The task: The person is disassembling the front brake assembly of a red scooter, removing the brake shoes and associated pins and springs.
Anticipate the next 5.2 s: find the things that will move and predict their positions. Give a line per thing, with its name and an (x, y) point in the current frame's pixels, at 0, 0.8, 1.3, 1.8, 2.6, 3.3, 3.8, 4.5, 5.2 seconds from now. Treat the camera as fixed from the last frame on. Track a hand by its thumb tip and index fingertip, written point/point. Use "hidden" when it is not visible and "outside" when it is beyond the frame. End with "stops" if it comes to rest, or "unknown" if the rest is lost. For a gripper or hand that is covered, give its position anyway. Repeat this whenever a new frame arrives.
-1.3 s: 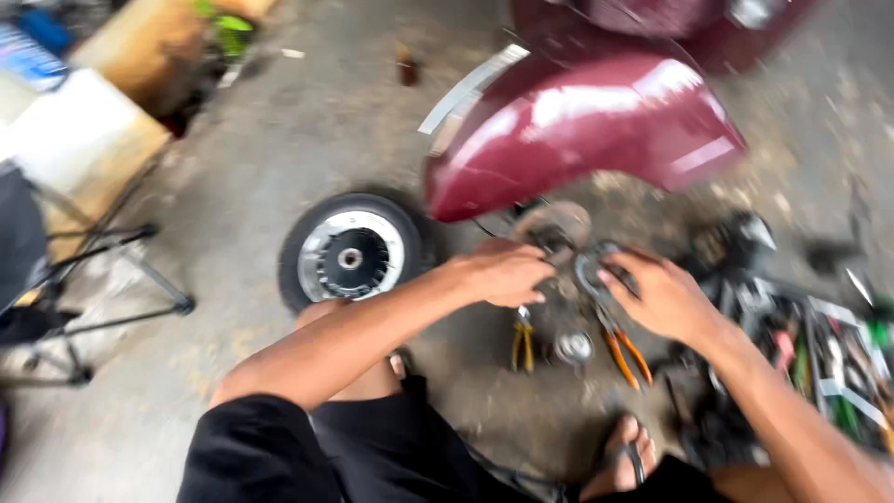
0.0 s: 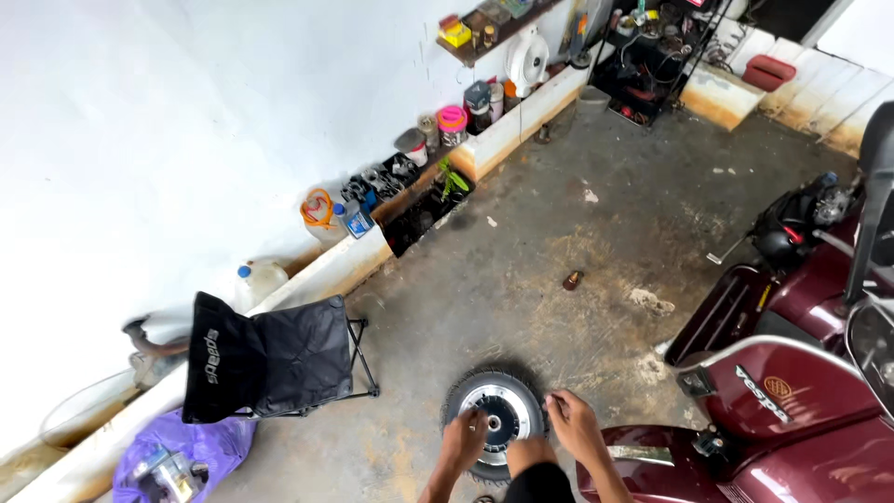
metal file with yellow and black handle: hidden hidden outside outside outside outside outside outside (761, 158)
left hand: (484, 415)/(485, 426) (508, 92)/(504, 87) outside outside outside outside outside outside outside
right hand: (547, 398)/(544, 397) (559, 96)/(558, 95) outside outside outside outside outside outside outside

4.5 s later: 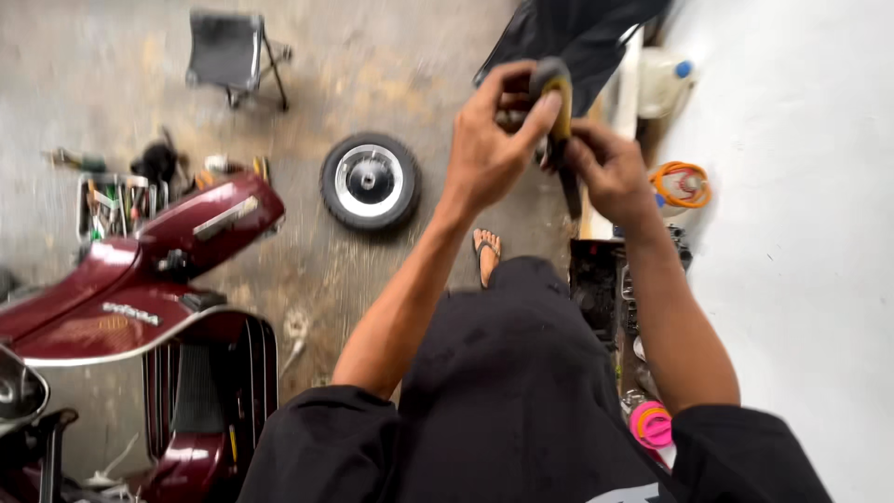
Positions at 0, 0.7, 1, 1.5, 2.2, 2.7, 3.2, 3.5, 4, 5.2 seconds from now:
metal file with yellow and black handle: (562, 140) (683, 386) outside outside outside outside (661, 481) (661, 472) (672, 497) (646, 490)
curved metal brake shoe: hidden hidden hidden (657, 480) (657, 480) (657, 480) (657, 480) (657, 480) (622, 424) outside
left hand: (552, 109)/(542, 85) (765, 483)/(742, 439) outside outside outside outside outside outside (624, 446)/(625, 441) outside
right hand: (560, 151)/(545, 144) (757, 498)/(734, 467) outside outside outside outside outside outside outside/(685, 502) outside

